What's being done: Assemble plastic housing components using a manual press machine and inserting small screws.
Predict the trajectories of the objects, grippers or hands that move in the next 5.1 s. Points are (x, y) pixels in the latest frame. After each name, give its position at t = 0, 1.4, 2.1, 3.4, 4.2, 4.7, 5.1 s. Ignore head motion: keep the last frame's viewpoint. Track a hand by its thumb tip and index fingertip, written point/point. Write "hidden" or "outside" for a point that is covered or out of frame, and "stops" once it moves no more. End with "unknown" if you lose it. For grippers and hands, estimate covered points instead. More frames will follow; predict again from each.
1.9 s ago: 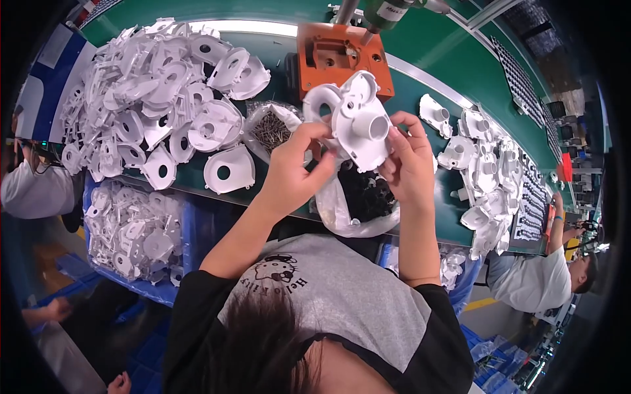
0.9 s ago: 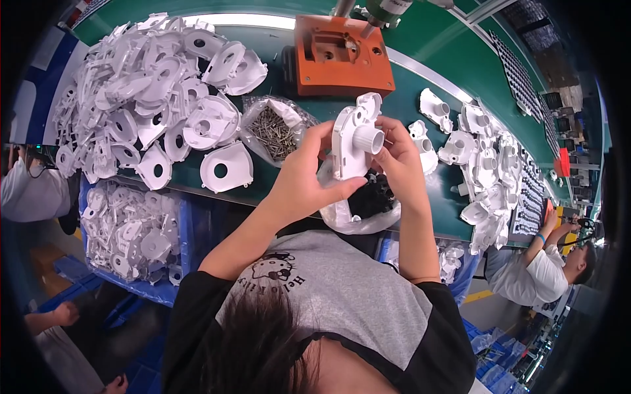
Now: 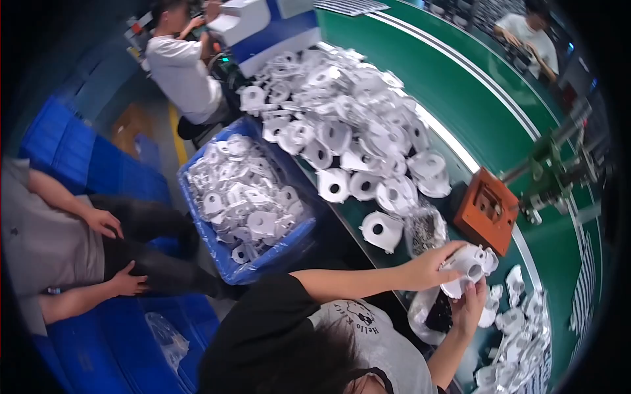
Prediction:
white plastic housing with tube: (470, 269) (466, 260) (493, 202) stops
left hand: (458, 276)/(466, 243) (455, 262)/(451, 241) (483, 206)/(487, 203) (478, 224)/(483, 207) (475, 204)/(482, 208) (474, 203)/(481, 208) (474, 216)/(481, 207)
right hand: (468, 280)/(473, 265) (447, 279)/(483, 257) (478, 298)/(491, 288) (505, 212)/(504, 210) (426, 231)/(429, 228) (420, 223)/(423, 219) (451, 241)/(455, 234)

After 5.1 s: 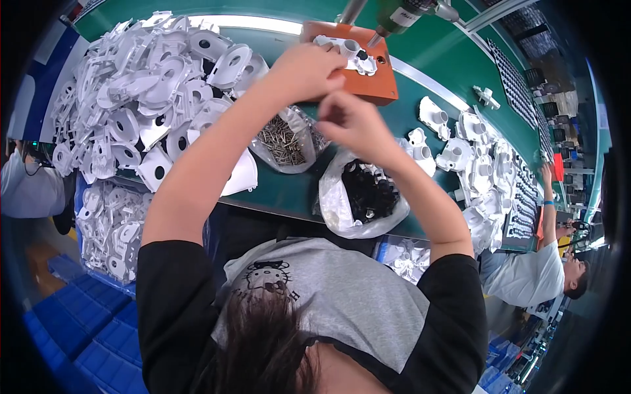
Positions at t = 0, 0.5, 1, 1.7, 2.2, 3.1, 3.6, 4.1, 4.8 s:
white plastic housing with tube: (348, 54) (352, 51) (356, 47) (355, 34) (382, 36) (345, 2) (340, 6) outside outside
white plastic housing with tube: (434, 116) (434, 116) (434, 116) (434, 116) (434, 116) (434, 115) (429, 116) (436, 115) (384, 118)
white plastic cover plate: (229, 66) (229, 66) (229, 66) (229, 66) (229, 66) (229, 66) (229, 66) (270, 82) (342, 117)
small metal screw: (317, 122) (364, 50) (362, 53) (361, 55) hidden hidden hidden hidden hidden
left hand: (335, 78)/(338, 64) (345, 94)/(346, 65) (346, 94)/(347, 65) (346, 100)/(343, 67) (344, 97)/(341, 65) (313, 6)/outside (271, 20)/(256, 21) (250, 36)/(246, 27) (355, 90)/(362, 87)
right hand: (321, 123)/(321, 112) (369, 47)/(372, 46) (365, 62)/(366, 51) unknown

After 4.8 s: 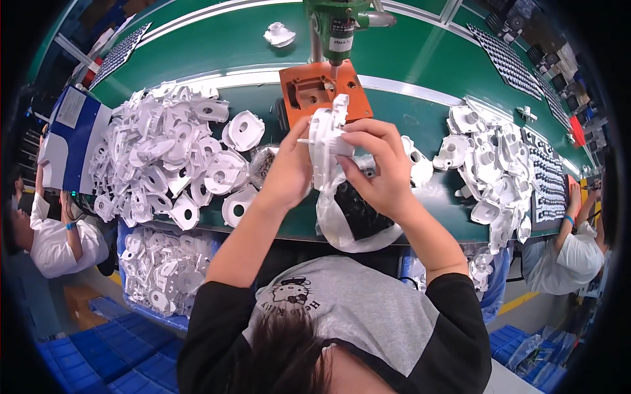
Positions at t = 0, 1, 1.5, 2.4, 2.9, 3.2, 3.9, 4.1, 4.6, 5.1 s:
white plastic housing with tube: (331, 141) (342, 158) (338, 112) (319, 88) stops
white plastic cover plate: (318, 148) (322, 170) hidden hidden hidden hidden hidden hidden hidden hidden
small black plastic clip: hidden hidden hidden (369, 109) (334, 85) (335, 86) stops
small metal screw: hidden hidden hidden hidden hidden hidden hidden hidden (313, 157) (343, 82)
left hand: (314, 123)/(327, 118) (310, 156)/(304, 139) (326, 128)/(327, 114) (317, 108)/(315, 98) (325, 117)/(315, 98) (329, 123)/(316, 98) (314, 100)/(318, 96) (316, 99)/(314, 95) (317, 103)/(315, 96) (320, 107)/(317, 94)
right hand: (343, 158)/(349, 135) (338, 168)/(348, 125) (374, 156)/(369, 143) (373, 117)/(371, 104) (337, 88)/(338, 82) (339, 90)/(337, 84) (282, 182)/(276, 175) (275, 178)/(277, 175) (313, 154)/(311, 153) (344, 78)/(344, 81)

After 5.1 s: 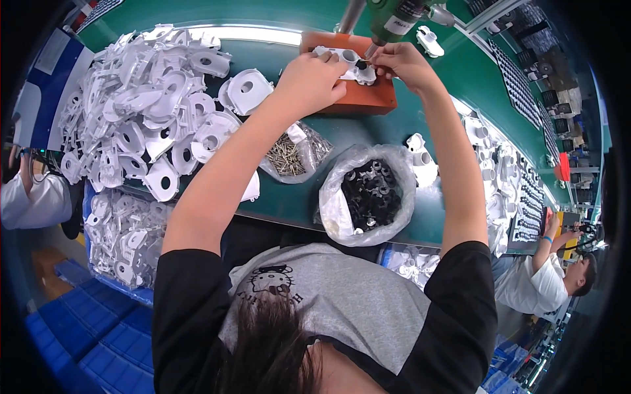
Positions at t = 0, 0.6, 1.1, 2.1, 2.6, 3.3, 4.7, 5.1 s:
white plastic housing with tube: (346, 63) (343, 63) (349, 61) (359, 50) (384, 48) (392, 60) outside outside
white plastic housing with tube: (421, 161) (421, 161) (421, 161) (421, 161) (421, 161) (421, 161) (443, 135) (390, 128)
white plastic cover plate: (248, 90) (248, 90) (248, 90) (248, 90) (248, 90) (248, 90) (257, 87) (320, 102)
metal press lever with red grip: hidden hidden hidden hidden (514, 66) (454, 2) hidden hidden
left hand: (341, 81)/(340, 67) (340, 81)/(337, 68) (350, 86)/(349, 65) (341, 105)/(340, 72) (341, 109)/(338, 77) (354, 88)/(338, 55) (246, 81)/(250, 66) (313, 85)/(318, 82)
right hand: (371, 57)/(370, 60) (368, 57)/(368, 53) (377, 54)/(374, 53) (466, 9)/(454, 3) (561, 129)/(542, 112) unknown

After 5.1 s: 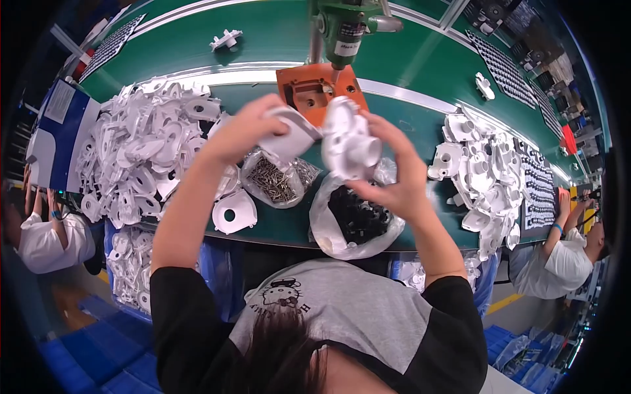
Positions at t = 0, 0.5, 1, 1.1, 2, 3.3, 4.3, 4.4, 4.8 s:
white plastic housing with tube: (350, 144) (327, 143) (331, 145) (339, 142) (319, 94) stops
white plastic cover plate: (289, 134) (303, 147) (314, 147) (320, 144) hidden hidden hidden hidden hidden
small black plastic clip: hidden hidden hidden hidden (359, 195) (332, 90) stops
small metal screw: hidden hidden hidden hidden hidden hidden (266, 171) (292, 159) (334, 85)
left hand: (282, 119)/(289, 116) (270, 120)/(303, 125) (328, 149)/(319, 126) (335, 153)/(322, 124) (305, 73)/(304, 66) (320, 123)/(313, 101) (311, 115)/(310, 99) (317, 118)/(314, 97) (332, 129)/(321, 92)
right hand: (349, 178)/(373, 121) (318, 176)/(340, 131) (315, 178)/(341, 134) (319, 173)/(350, 129) (360, 201)/(359, 192) (335, 102)/(335, 91) (275, 177)/(274, 171) (300, 156)/(299, 151) (345, 79)/(345, 77)

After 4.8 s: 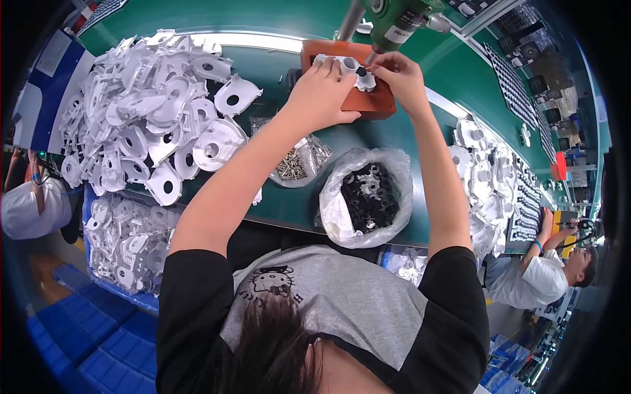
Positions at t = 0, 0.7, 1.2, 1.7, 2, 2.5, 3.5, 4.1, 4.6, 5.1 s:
white plastic housing with tube: (348, 71) (348, 63) (361, 48) (366, 41) (392, 54) (389, 71) outside stops
white plastic housing with tube: (458, 163) (458, 163) (458, 163) (458, 163) (458, 163) (458, 163) (456, 159) (398, 141) (377, 139) (369, 139)
white plastic cover plate: (236, 97) (236, 97) (236, 97) (236, 97) (236, 97) (236, 97) hidden (349, 125) (354, 138) (341, 136)
metal press lever with red grip: hidden hidden hidden (498, 44) (474, 87) (465, 7) (453, 9) stops
left hand: (352, 111)/(348, 72) (352, 113)/(348, 73) (352, 114)/(349, 74) (351, 117)/(343, 79) (348, 114)/(341, 76) (346, 77)/(345, 51) (252, 97)/(247, 79) (334, 146)/(357, 149) (350, 140)/(347, 109) (354, 134)/(354, 124)
right hand: (375, 63)/(374, 62) (369, 81)/(365, 68) outside (531, 237)/(524, 195) (467, 189)/(464, 184) unknown

